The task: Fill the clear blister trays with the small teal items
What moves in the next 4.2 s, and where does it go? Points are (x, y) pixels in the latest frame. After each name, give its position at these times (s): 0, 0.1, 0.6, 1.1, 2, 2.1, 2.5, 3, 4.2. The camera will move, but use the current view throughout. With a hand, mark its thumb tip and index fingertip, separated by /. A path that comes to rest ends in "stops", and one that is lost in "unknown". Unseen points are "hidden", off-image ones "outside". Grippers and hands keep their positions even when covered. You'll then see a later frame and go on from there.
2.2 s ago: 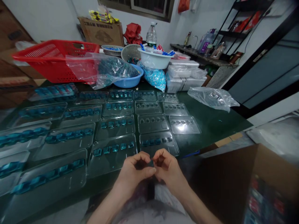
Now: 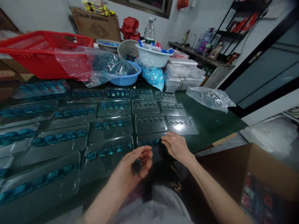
small teal piece: hidden hidden (144, 164) (163, 160) (156, 156) (156, 156) (160, 162) (166, 156) (168, 140)
left hand: (142, 149)/(150, 148) (140, 146)/(149, 146) (137, 146)/(145, 146) (137, 148)/(148, 150) (153, 158)/(155, 152) (154, 158)/(154, 154) (157, 159)/(157, 169) (163, 159)/(165, 164) (145, 154)/(149, 154)
right hand: (164, 141)/(162, 143) (165, 141)/(162, 141) (147, 169)/(141, 165) (166, 154)/(158, 157) (157, 160)/(154, 157) (157, 161)/(155, 157) (159, 166)/(162, 164) (167, 162)/(167, 157) (172, 141)/(168, 137)

